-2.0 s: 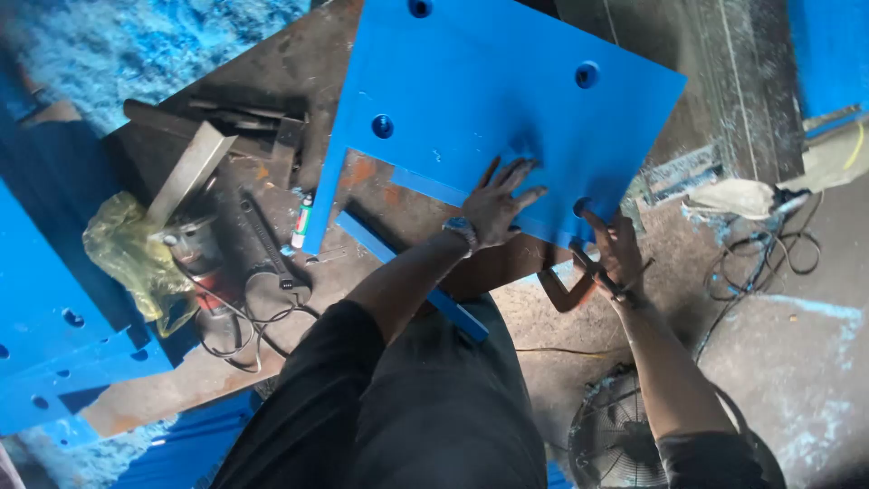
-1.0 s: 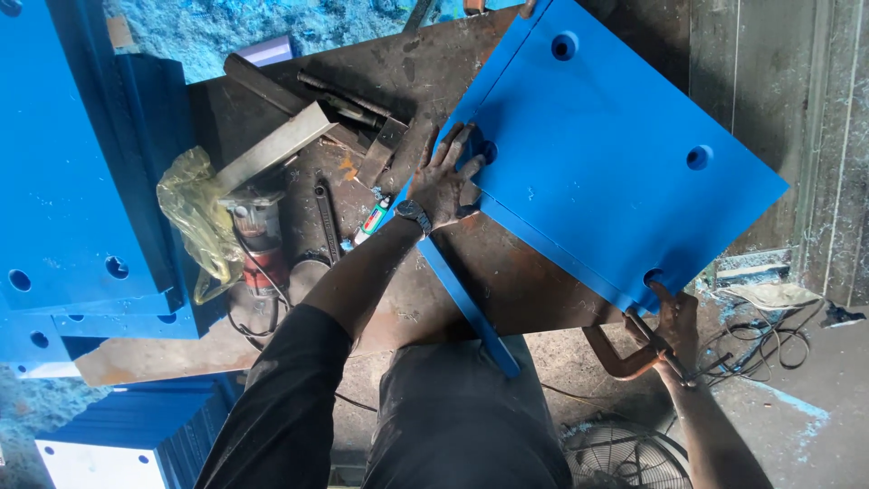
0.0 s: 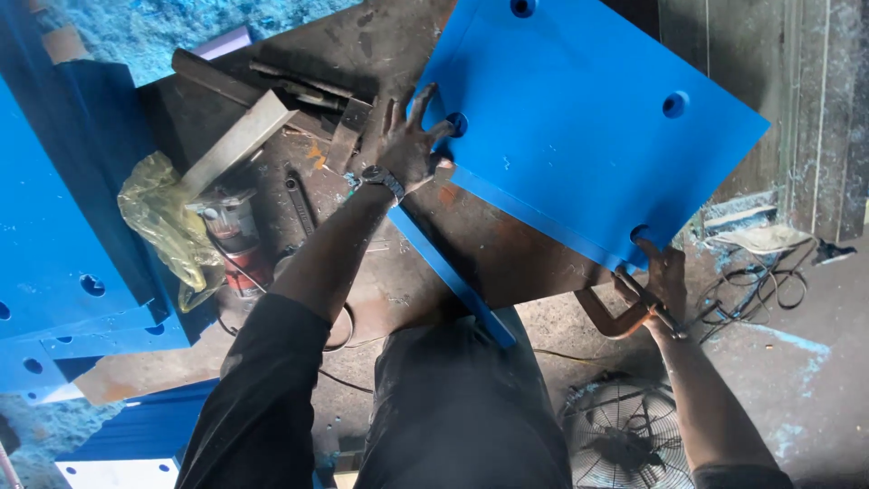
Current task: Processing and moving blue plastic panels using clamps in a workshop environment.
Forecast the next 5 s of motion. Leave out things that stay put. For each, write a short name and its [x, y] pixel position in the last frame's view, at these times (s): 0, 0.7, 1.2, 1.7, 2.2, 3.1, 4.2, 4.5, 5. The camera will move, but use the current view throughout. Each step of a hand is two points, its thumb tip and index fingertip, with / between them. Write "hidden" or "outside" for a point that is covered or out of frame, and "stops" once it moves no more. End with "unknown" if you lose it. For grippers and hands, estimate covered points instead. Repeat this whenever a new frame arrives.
left hand: [450, 170]/[455, 126] [449, 163]/[448, 128] [452, 159]/[449, 128] [474, 167]/[479, 133] [486, 169]/[508, 157] [449, 196]/[463, 169] [449, 151]/[448, 125] [448, 151]/[448, 123] [446, 172]/[449, 119]

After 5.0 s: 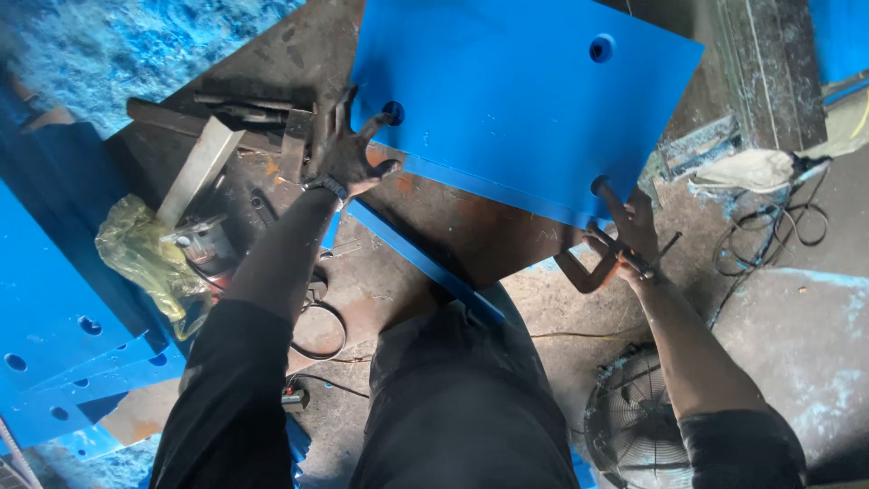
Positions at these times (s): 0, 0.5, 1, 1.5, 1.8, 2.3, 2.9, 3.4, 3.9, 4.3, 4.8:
blue plastic panel with four holes: [516, 86] [503, 81] [533, 80] [511, 78] [516, 66] [515, 59] [508, 61] [511, 59] [514, 73] [517, 66] [508, 62]
left hand: [399, 166]/[390, 115] [393, 144]/[372, 98] [391, 109]/[349, 72] [391, 117]/[348, 75] [380, 106]/[333, 75] [383, 107]/[350, 87] [394, 104]/[359, 84] [395, 111]/[381, 71] [410, 155]/[390, 101] stops
right hand: [580, 239]/[603, 189] [586, 238]/[599, 189] [641, 196]/[644, 190] [611, 244]/[610, 185] [620, 199]/[627, 180] [621, 212]/[615, 173] [603, 221]/[602, 165] [587, 218]/[603, 168] [570, 218]/[594, 173] [588, 218]/[607, 179] [507, 216]/[545, 177]

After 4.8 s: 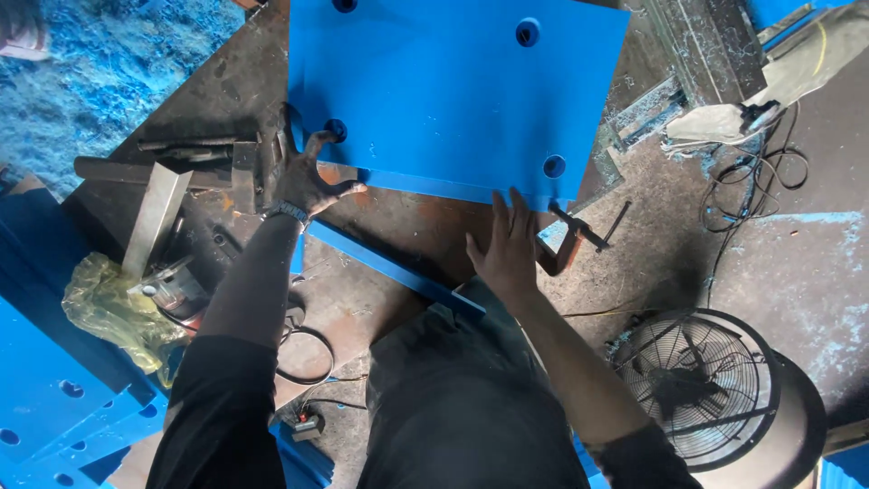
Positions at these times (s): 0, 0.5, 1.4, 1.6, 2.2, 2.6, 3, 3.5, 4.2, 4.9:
left hand: [364, 191]/[333, 134] [341, 177]/[324, 126] [366, 194]/[338, 136] [364, 192]/[337, 134] [363, 200]/[333, 137] [363, 197]/[330, 133] stops
right hand: [468, 237]/[495, 194] [503, 210]/[522, 157] [493, 210]/[521, 157] [493, 209]/[520, 156] [478, 214]/[514, 162] [481, 212]/[515, 161] [482, 213]/[518, 162] [483, 209]/[519, 160] [479, 209]/[517, 161] [476, 207]/[511, 159]

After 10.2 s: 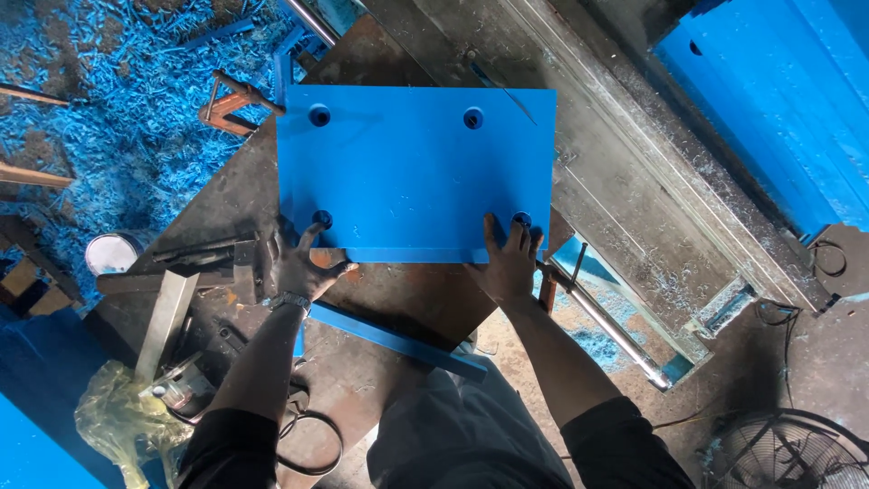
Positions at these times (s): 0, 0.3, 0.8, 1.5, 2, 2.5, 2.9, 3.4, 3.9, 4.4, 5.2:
long blue plastic stick: [396, 341] [396, 341] [396, 341] [396, 341] [396, 341] [497, 407] [732, 343] [709, 277] [729, 271] [755, 285] [852, 464]
triangular blue plastic offcut: hidden hidden [595, 236] [595, 236] [595, 236] [595, 236] [595, 236] [643, 264] [640, 239] [663, 247] [799, 400]
left hand: [354, 270]/[317, 224] [353, 269]/[317, 222] [351, 267]/[317, 221] [351, 272]/[313, 226] [356, 272]/[318, 223] [351, 269]/[314, 219] [349, 263]/[310, 212] [345, 261]/[308, 210] [340, 258]/[302, 208] [346, 259]/[308, 209] [323, 266]/[276, 214]
right hand: [466, 266]/[487, 216] [464, 266]/[486, 216] [464, 264]/[486, 215] [462, 267]/[482, 217] [432, 299]/[445, 257] [490, 415]/[494, 394] [732, 361]/[744, 361] [662, 257]/[682, 256] [689, 248]/[715, 248] [705, 266]/[728, 265] [827, 423]/[836, 435]

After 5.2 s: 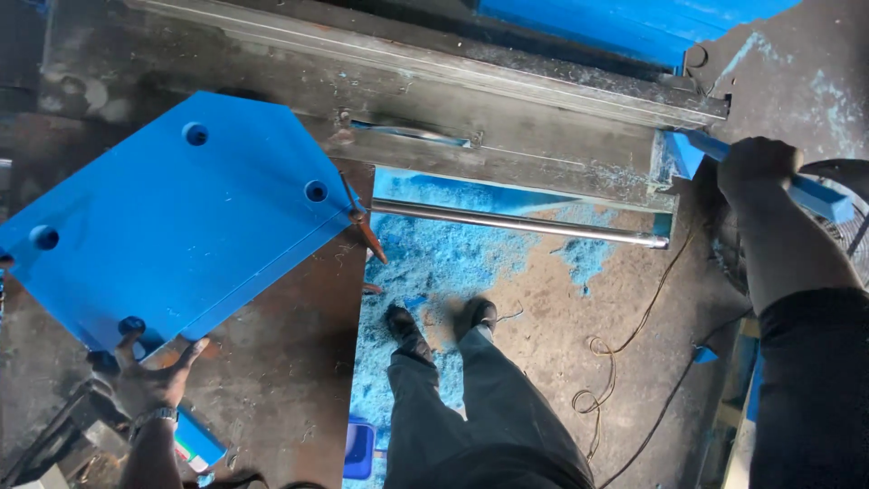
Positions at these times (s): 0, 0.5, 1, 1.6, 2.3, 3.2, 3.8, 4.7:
long blue plastic stick: [763, 174] [681, 298] [347, 371] [297, 377] stops
triangular blue plastic offcut: [686, 155] [646, 235] [646, 235] hidden hidden hidden hidden hidden
dark metal sliding saw table: [122, 414] [122, 414] [122, 414] [114, 415] [112, 408] [109, 406] [110, 400] [123, 404]
left hand: [206, 344]/[130, 329] [212, 330]/[140, 320] [218, 334]/[152, 321] [231, 325]/[169, 310] [234, 321]/[175, 307] [225, 323]/[169, 307] [232, 320]/[176, 303] [239, 312]/[192, 295]
right hand: [726, 156]/[742, 160] [663, 287]/[669, 298] [371, 383]/[372, 360] [327, 259]/[316, 206] [334, 240]/[311, 189] [325, 243]/[308, 191] [332, 241]/[312, 190] [341, 237]/[318, 185]

